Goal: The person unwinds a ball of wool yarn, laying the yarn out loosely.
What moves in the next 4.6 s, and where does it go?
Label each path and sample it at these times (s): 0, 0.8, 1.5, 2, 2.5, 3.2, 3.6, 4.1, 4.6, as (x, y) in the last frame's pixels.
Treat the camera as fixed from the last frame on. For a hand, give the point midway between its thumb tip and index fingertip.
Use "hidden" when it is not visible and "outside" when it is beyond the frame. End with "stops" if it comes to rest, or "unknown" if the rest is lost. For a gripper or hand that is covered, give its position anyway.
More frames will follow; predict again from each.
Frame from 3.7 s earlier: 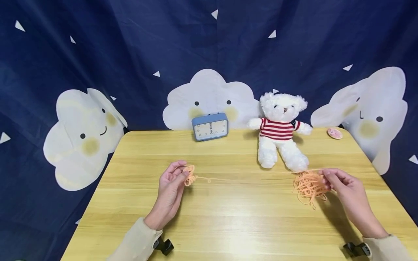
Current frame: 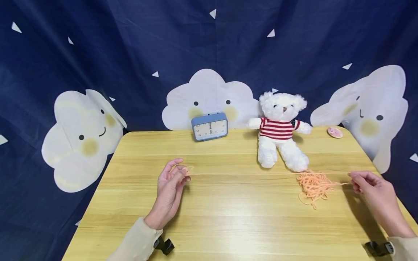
left hand: (183, 165) (191, 164) (193, 164) (193, 165) (189, 166) (186, 165) (185, 165) (184, 166) (188, 167)
right hand: (348, 177) (327, 173) (238, 181) (243, 186) (273, 187) (313, 182) (325, 179) (336, 176) (324, 180)

